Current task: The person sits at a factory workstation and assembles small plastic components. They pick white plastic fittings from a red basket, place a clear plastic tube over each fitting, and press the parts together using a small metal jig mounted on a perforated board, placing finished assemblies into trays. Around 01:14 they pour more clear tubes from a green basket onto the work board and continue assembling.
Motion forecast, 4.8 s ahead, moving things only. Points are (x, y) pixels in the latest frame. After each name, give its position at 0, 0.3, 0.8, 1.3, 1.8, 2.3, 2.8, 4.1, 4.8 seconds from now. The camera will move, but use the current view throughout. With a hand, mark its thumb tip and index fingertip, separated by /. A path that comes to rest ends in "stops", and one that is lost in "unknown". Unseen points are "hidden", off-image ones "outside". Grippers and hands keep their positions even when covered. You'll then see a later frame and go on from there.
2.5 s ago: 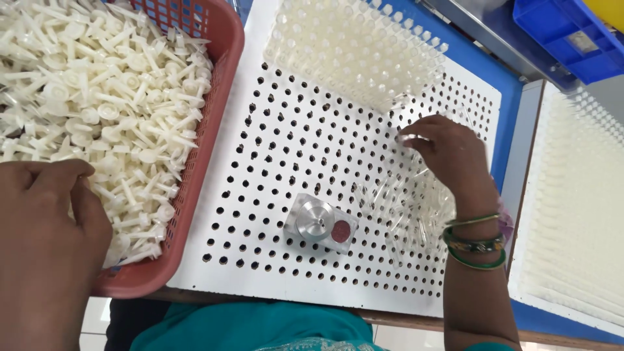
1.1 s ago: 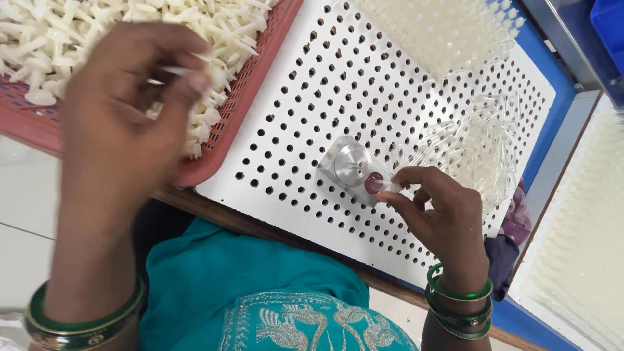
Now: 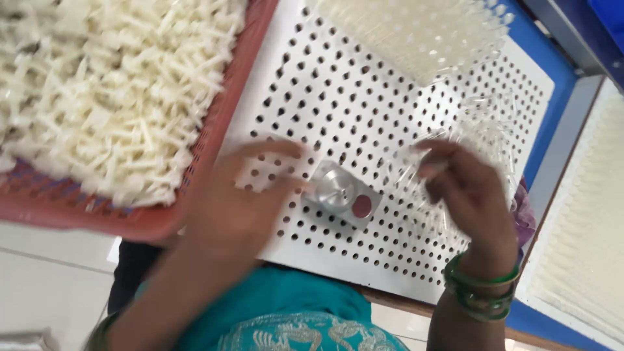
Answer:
clear plastic tube: (406, 156) (461, 98) (448, 82) (505, 134) (411, 203) (509, 60) (477, 58) hidden hidden
white plastic fitting: (413, 153) (480, 97) (461, 76) (496, 134) (394, 203) (525, 59) (485, 52) hidden hidden
white plastic fitting: hidden hidden hidden hidden hidden hidden hidden (159, 121) (355, 216)
left hand: (294, 190)/(293, 168) (115, 142)/(99, 127) (118, 139)/(104, 131) (244, 184)/(241, 145) (365, 226)/(382, 205) (68, 101)/(54, 85) (88, 113)/(82, 104) (153, 127)/(159, 102) (348, 225)/(350, 172)
right hand: (420, 175)/(407, 160) (474, 100)/(486, 84) (463, 80)/(459, 70) (528, 138)/(520, 123) (448, 205)/(443, 197) (529, 66)/(532, 55) (484, 59)/(482, 48) (376, 215)/(380, 197) (387, 213)/(378, 199)

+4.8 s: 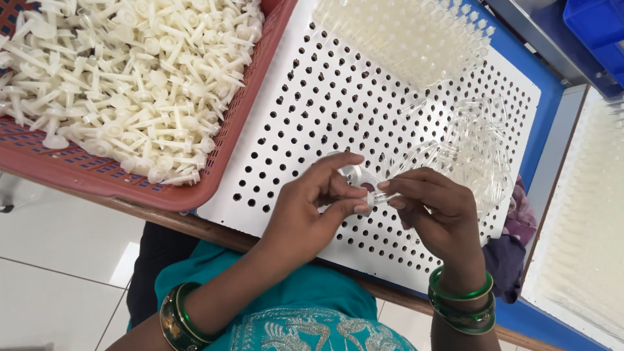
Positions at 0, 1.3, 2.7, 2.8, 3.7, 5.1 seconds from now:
clear plastic tube: hidden (436, 133) (380, 196) (387, 194) (481, 101) hidden
white plastic fitting: hidden (151, 120) (366, 194) (379, 184) (492, 98) hidden
left hand: (361, 208)/(362, 161) (167, 125)/(146, 106) (359, 204)/(365, 169) (360, 207)/(374, 172) (138, 145)/(133, 135) (339, 208)/(343, 196)
right hand: (397, 200)/(388, 186) (430, 135)/(438, 125) (394, 193)/(379, 186) (401, 190)/(382, 190) (483, 99)/(497, 89) (406, 207)/(410, 191)

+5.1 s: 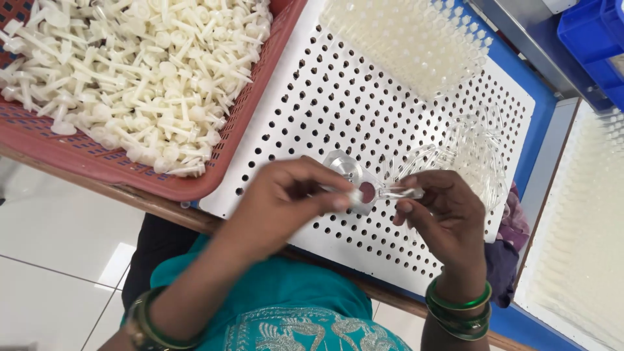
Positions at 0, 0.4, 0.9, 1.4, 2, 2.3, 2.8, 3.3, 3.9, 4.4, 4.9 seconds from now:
clear plastic tube: (398, 193) (383, 196) (381, 195) (472, 108) (496, 91) hidden hidden hidden hidden hidden hidden
white plastic fitting: (349, 196) (368, 197) (372, 191) (495, 108) (512, 85) hidden hidden hidden hidden hidden hidden
clear plastic tube: hidden hidden hidden hidden hidden hidden (467, 136) (384, 196) (389, 196) (390, 180) (478, 91)
white plastic fitting: hidden hidden hidden hidden hidden (150, 84) (153, 79) (205, 99) (371, 193) (372, 177) (494, 89)
left hand: (339, 199)/(343, 187) (351, 203)/(365, 196) (363, 204)/(367, 192) (161, 109)/(143, 93) (152, 103)/(156, 89) (167, 92)/(159, 76) (151, 83)/(154, 79) (197, 98)/(200, 81) (361, 201)/(369, 159) (338, 179)/(354, 142) (161, 121)/(152, 106)
right hand: (402, 203)/(407, 188) (400, 192)/(381, 186) (398, 184)/(374, 190) (486, 109)/(501, 102) (490, 88)/(508, 82) (490, 102)/(504, 89) (468, 137)/(480, 129) (382, 209)/(384, 190) (403, 201)/(393, 187) (419, 179)/(405, 170) (477, 96)/(487, 84)

